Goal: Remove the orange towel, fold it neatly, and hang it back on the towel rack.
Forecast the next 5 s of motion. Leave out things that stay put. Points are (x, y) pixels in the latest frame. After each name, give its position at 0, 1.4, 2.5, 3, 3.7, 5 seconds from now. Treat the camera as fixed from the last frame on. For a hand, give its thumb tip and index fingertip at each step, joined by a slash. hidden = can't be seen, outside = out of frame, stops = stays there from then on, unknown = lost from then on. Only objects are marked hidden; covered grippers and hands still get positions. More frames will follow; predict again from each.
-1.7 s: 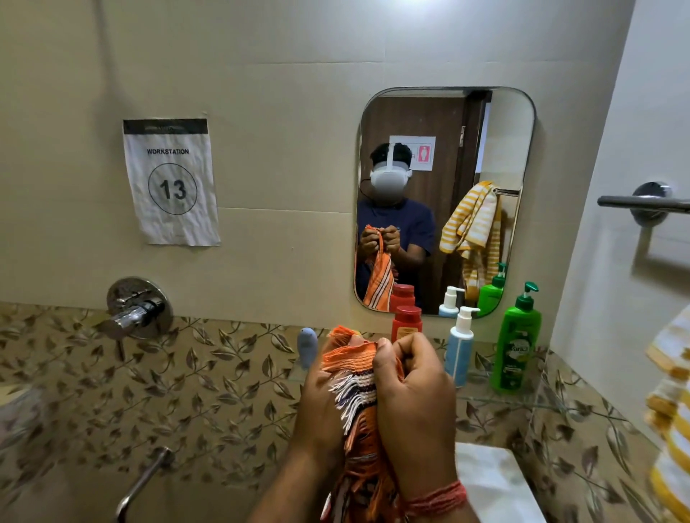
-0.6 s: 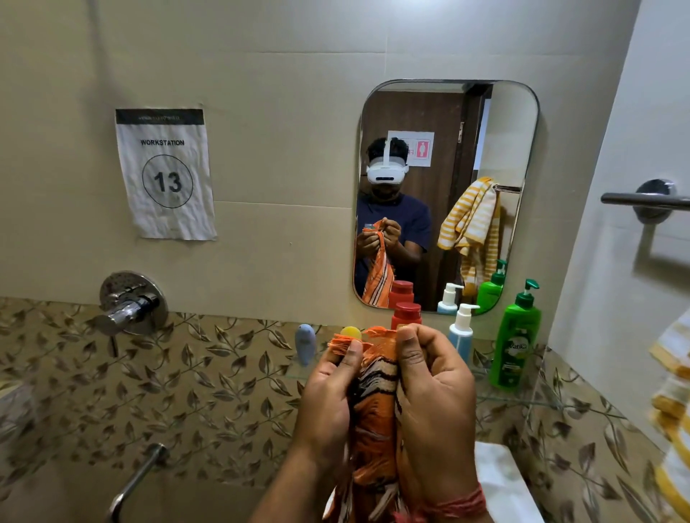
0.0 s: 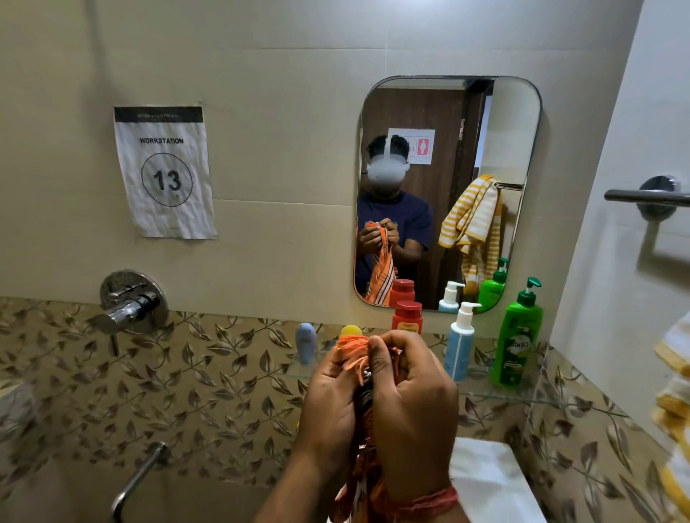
orange striped towel: (362, 437) (345, 455) (353, 440) (363, 444) (342, 444) (324, 455)
left hand: (364, 348)/(386, 339) (343, 320)/(351, 335) (336, 316)/(345, 326) (345, 314)/(349, 334) (311, 297)/(319, 303) (298, 284)/(315, 286)
right hand: (373, 340)/(376, 337) (336, 431)/(335, 431) (381, 359)/(369, 370) (389, 365)/(382, 357) (377, 416)/(375, 445) (322, 408)/(330, 383)

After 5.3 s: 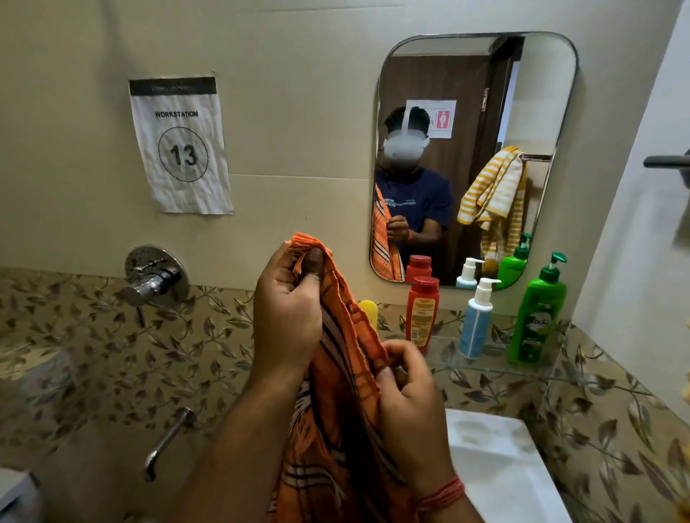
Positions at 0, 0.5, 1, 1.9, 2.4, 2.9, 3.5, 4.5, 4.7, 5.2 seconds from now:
orange striped towel: (343, 410) (345, 410) (345, 407) (360, 410) (333, 423) (314, 444) (337, 486) (270, 485) (255, 471) (302, 481)
left hand: (311, 250)/(326, 254) (294, 249)/(301, 256) (288, 246)/(296, 252) (293, 243)/(299, 248) (288, 238)/(292, 240) (286, 246)/(297, 250) (263, 280)/(277, 288) (164, 278)/(186, 288) (214, 288)/(233, 285) (329, 346)/(323, 363)
right hand: (378, 362)/(367, 354) (380, 367)/(366, 351) (388, 376)/(396, 398) (408, 374)/(407, 387) (365, 409)/(360, 413) (315, 417)/(313, 390) (385, 442)/(394, 466) (351, 402)/(333, 414) (315, 356)/(308, 357) (332, 389)/(340, 382)

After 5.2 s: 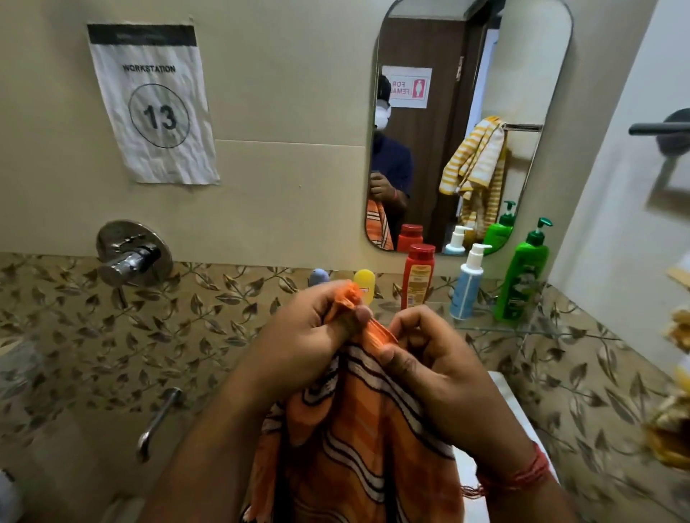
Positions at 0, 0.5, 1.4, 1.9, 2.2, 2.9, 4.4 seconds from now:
orange striped towel: (361, 431) (424, 417) (426, 396) (407, 396) (419, 383) (423, 376) (389, 376)
left hand: (373, 306)/(364, 324) (365, 261)/(350, 261) (400, 254)/(398, 267) (395, 258)/(399, 271) (399, 261)/(403, 277) (364, 245)/(367, 258) (356, 229)/(345, 235)
right hand: (381, 346)/(385, 339) (454, 378)/(440, 353) (423, 341)/(449, 344) (406, 321)/(410, 316) (453, 315)/(442, 302) (467, 309)/(470, 299) (416, 338)/(415, 347)

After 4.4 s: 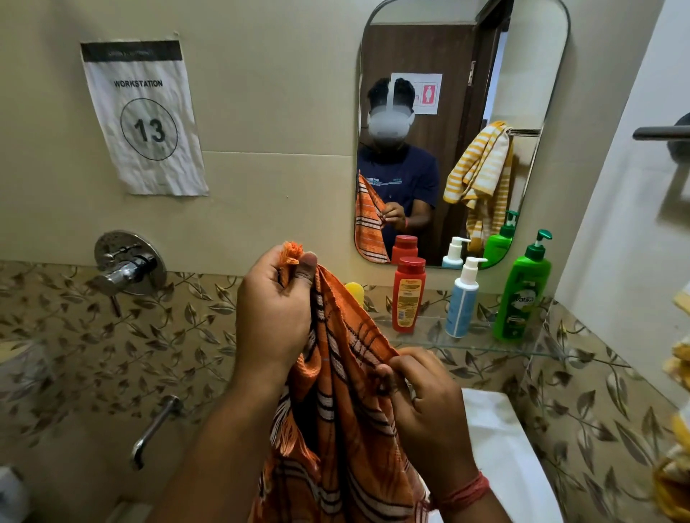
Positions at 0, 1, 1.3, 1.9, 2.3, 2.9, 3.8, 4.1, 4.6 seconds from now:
orange striped towel: (343, 408) (375, 397) (364, 406) (360, 397) (367, 398) (386, 428) (382, 414) (373, 414) (361, 407)
left hand: (309, 247)/(305, 251) (314, 257)/(312, 269) (308, 250)/(304, 260) (278, 247)/(283, 269) (270, 248)/(275, 266) (407, 332)/(413, 314) (314, 275)/(314, 283) (293, 274)/(294, 282) (284, 274)/(285, 282)
right hand: (380, 364)/(380, 374) (471, 343)/(442, 358) (401, 370)/(398, 412) (411, 336)/(414, 366) (421, 327)/(424, 348) (391, 327)/(402, 336) (442, 364)/(429, 368) (428, 382)/(404, 364) (417, 371)/(418, 366)

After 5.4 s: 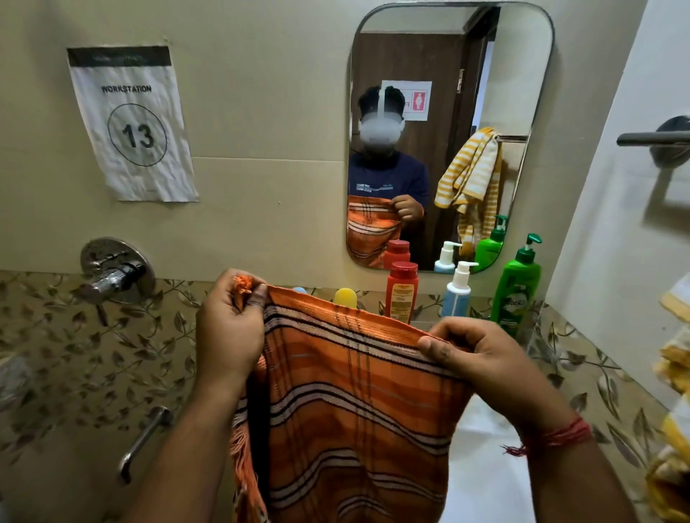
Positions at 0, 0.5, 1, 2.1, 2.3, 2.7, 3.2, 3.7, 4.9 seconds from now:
orange striped towel: (350, 408) (352, 409) (358, 408) (347, 443) (343, 455) (348, 499) outside outside (369, 508)
left hand: (261, 283)/(261, 289) (253, 299)/(255, 303) (251, 299)/(253, 304) (323, 262)/(356, 273) (350, 272)/(366, 290) (359, 358)/(361, 336) (351, 400)/(357, 367) (379, 449)/(371, 421) (377, 373)/(382, 367)
right hand: (423, 340)/(422, 354) (460, 330)/(473, 339) (473, 321)/(476, 316) (359, 335)/(348, 330) (343, 340)/(338, 337) (368, 373)/(363, 382) (386, 410)/(378, 418) (378, 439)/(373, 448) (363, 380)/(373, 380)

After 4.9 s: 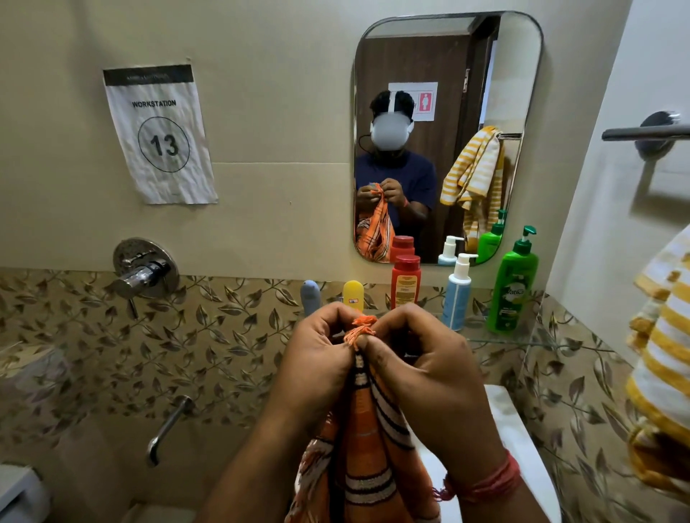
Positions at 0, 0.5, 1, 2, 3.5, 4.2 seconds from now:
orange striped towel: (364, 442) (373, 422) (353, 392) (329, 386) (384, 368) (375, 381)
left hand: (374, 341)/(377, 333) (371, 330)/(377, 320) (320, 292)/(329, 284) (223, 287)/(221, 282) (241, 266)/(244, 261) (254, 280)/(247, 272)
right hand: (359, 341)/(367, 341) (372, 319)/(388, 330) (370, 352)/(359, 358) (422, 333)/(425, 340) (459, 223)/(451, 231) (494, 283)/(500, 267)

